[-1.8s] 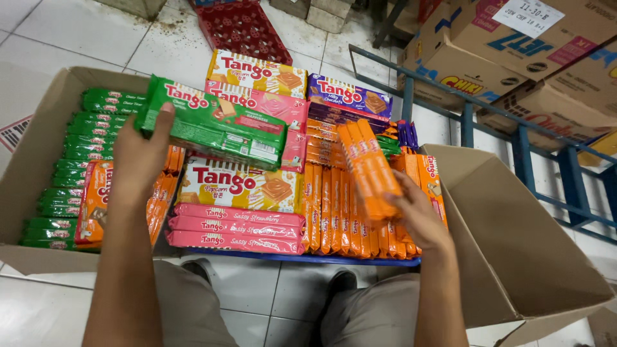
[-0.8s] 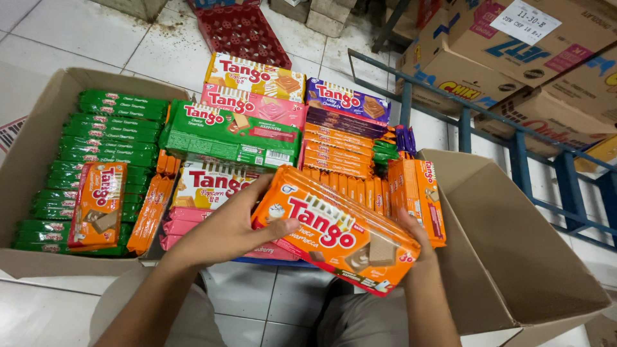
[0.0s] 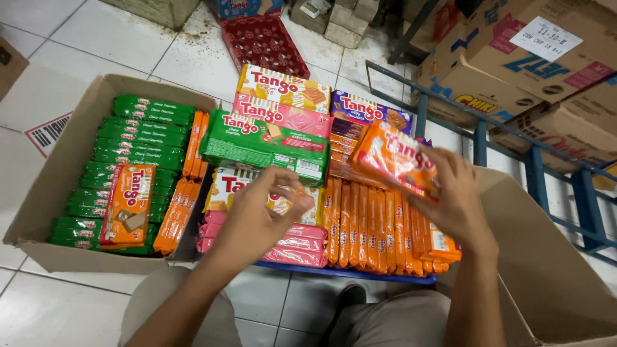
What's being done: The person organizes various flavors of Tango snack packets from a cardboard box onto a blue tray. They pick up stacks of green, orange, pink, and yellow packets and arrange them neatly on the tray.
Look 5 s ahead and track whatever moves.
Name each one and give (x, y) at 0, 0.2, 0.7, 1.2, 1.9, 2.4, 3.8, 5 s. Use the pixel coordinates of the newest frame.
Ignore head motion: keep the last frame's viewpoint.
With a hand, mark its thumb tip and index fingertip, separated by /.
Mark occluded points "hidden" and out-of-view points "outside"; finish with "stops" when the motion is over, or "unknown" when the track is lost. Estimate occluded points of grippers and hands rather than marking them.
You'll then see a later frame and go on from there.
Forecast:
green Tango packet stack: (266, 147) (266, 147) (268, 147) (267, 147) (266, 148) (270, 149) (356, 162) (377, 186)
orange Tango packet stack: (397, 162) (376, 152) (364, 152) (365, 153) (365, 150) (372, 145) stops
left hand: (311, 212)/(298, 186) (271, 173)/(256, 161) (228, 138)/(200, 128) (236, 140)/(206, 133) (231, 143)/(206, 139) (236, 142)/(207, 124) (334, 219)/(290, 181) (333, 236)/(311, 198)
right hand: (408, 201)/(420, 153) (393, 183)/(390, 139) (370, 182)/(368, 146) (367, 180)/(364, 146) (397, 130)/(404, 128) (306, 207)/(325, 143) (394, 225)/(389, 181) (394, 229)/(392, 176)

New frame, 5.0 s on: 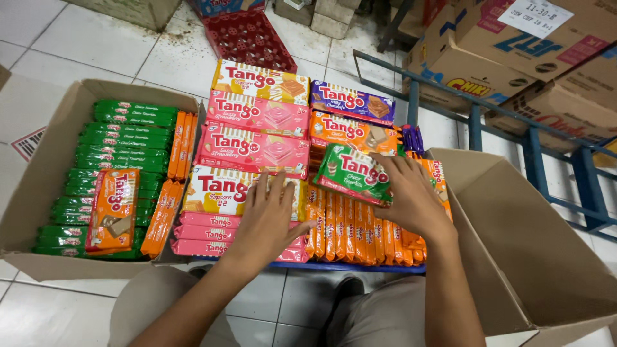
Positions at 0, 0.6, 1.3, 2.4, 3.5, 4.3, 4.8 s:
orange Tango packet stack: (434, 183) (434, 183) (429, 197) (358, 237) (355, 215) (351, 206) (334, 217)
left hand: (315, 228)/(292, 191) (318, 223)/(294, 192) (317, 225)/(292, 193) (333, 227)/(325, 196) (271, 288)/(289, 194) (271, 277)/(290, 205) (74, 189)/(46, 173)
right hand: (378, 217)/(373, 163) (365, 202)/(348, 163) (403, 218)/(446, 185) (395, 255)/(356, 230) (380, 255)/(364, 210) (362, 231)/(345, 208) (373, 214)/(373, 195)

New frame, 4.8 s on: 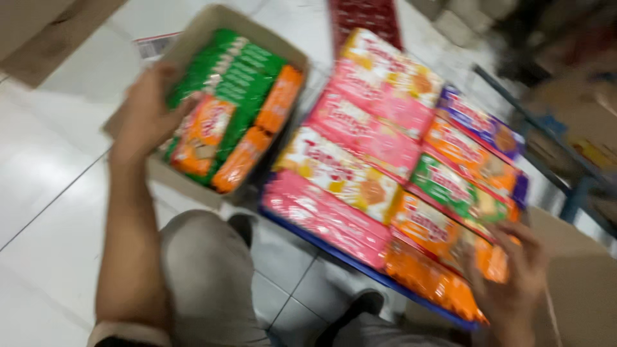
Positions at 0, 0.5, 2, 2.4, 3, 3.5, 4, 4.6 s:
single orange Tango packet: (202, 133) (211, 124) (205, 116) stops
orange Tango packet stack: (241, 159) (241, 159) (240, 161) (206, 81) (427, 156) (429, 165) stops
left hand: (202, 103)/(184, 77) (223, 163)/(194, 122) (259, 163)/(243, 116) (213, 102)/(145, 16) (386, 85)/(366, 52) (279, 134)/(281, 111) (291, 120)/(280, 114) (289, 124)/(285, 107)

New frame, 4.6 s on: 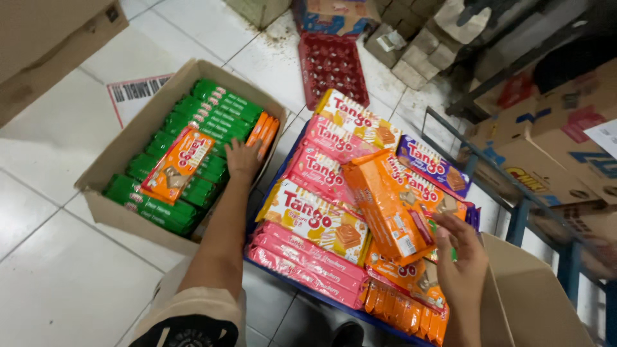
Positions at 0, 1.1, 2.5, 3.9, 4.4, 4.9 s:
single orange Tango packet: (178, 164) (178, 164) (175, 153) (252, 160) (246, 166) (249, 169)
orange Tango packet stack: (262, 135) (491, 74) (453, 219) (444, 215) (449, 215) (453, 214)
green Tango packet stack: (198, 154) (198, 154) (198, 154) (198, 154) (198, 154) (174, 153)
left hand: (263, 162)/(259, 147) (335, 86)/(327, 43) (208, 160)/(179, 135) (267, 159)/(261, 149) (256, 164)/(253, 157) (215, 168)/(213, 146)
right hand: (442, 233)/(441, 222) (485, 235)/(491, 215) (478, 236)/(471, 225) (486, 230)/(480, 224) unknown

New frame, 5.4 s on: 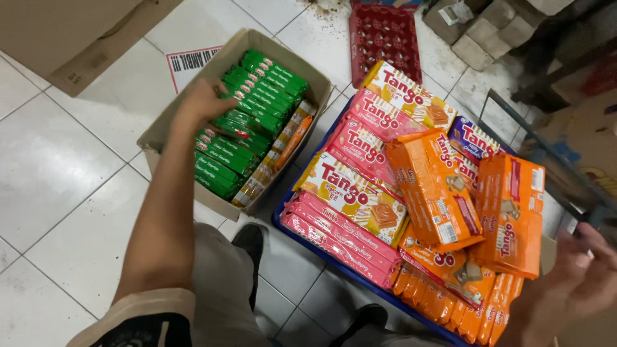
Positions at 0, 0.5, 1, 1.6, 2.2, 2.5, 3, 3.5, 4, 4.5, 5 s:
green Tango packet stack: (236, 125) (318, 115) (376, 152) (360, 163) stops
green Tango packet stack: (227, 152) (227, 152) (227, 152) (227, 152) (214, 142) (209, 140) (243, 128) (358, 84) (424, 146) (411, 150) (411, 150)
green Tango packet stack: (216, 177) (216, 177) (216, 177) (216, 177) (216, 177) (216, 177) (216, 177) (216, 177) (216, 177) (216, 177) (192, 162)
left hand: (238, 109)/(231, 104) (297, 130)/(301, 111) (358, 209)/(360, 187) (334, 144)/(319, 122) (240, 172)/(250, 143) (241, 167)/(244, 140) (249, 124)/(232, 106) (346, 155)/(346, 98) (407, 222)/(423, 184) (369, 183)/(342, 88) (250, 196)/(238, 161)
right hand: (584, 258)/(585, 247) (399, 260)/(413, 227) (379, 241)/(413, 195) (390, 235)/(398, 204) (407, 244)/(421, 226) (425, 250)/(437, 232) (441, 253)/(452, 240) (430, 251)/(439, 238) (438, 256)/(448, 243) (436, 265)/(446, 250) (460, 256)/(469, 252)

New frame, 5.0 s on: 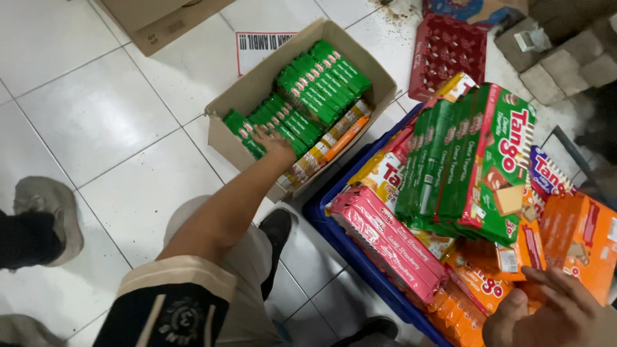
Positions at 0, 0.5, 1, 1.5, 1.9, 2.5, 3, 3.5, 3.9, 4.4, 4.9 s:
green Tango packet stack: (249, 135) (250, 136) (308, 112) (387, 21) outside (582, 257) (556, 230) (563, 241) stops
green Tango packet stack: (310, 98) (310, 98) (310, 98) (310, 98) (310, 98) (310, 98) (310, 98) (311, 96) (302, 104) (300, 110) outside
left hand: (294, 179)/(288, 144) (277, 174)/(276, 148) (313, 110)/(296, 107) (372, 88)/outside outside (515, 222)/(552, 157) (344, 102)/(330, 91) (324, 148)/(339, 111) (340, 123)/(326, 113) (310, 115)/(288, 135) (375, 23)/(357, 19)
right hand: (523, 285)/(533, 283) (507, 292)/(526, 287) (521, 297)/(536, 294) (527, 305)/(543, 298) outside/(615, 287) (590, 290)/(580, 262) (582, 261)/(577, 242) outside outside outside outside

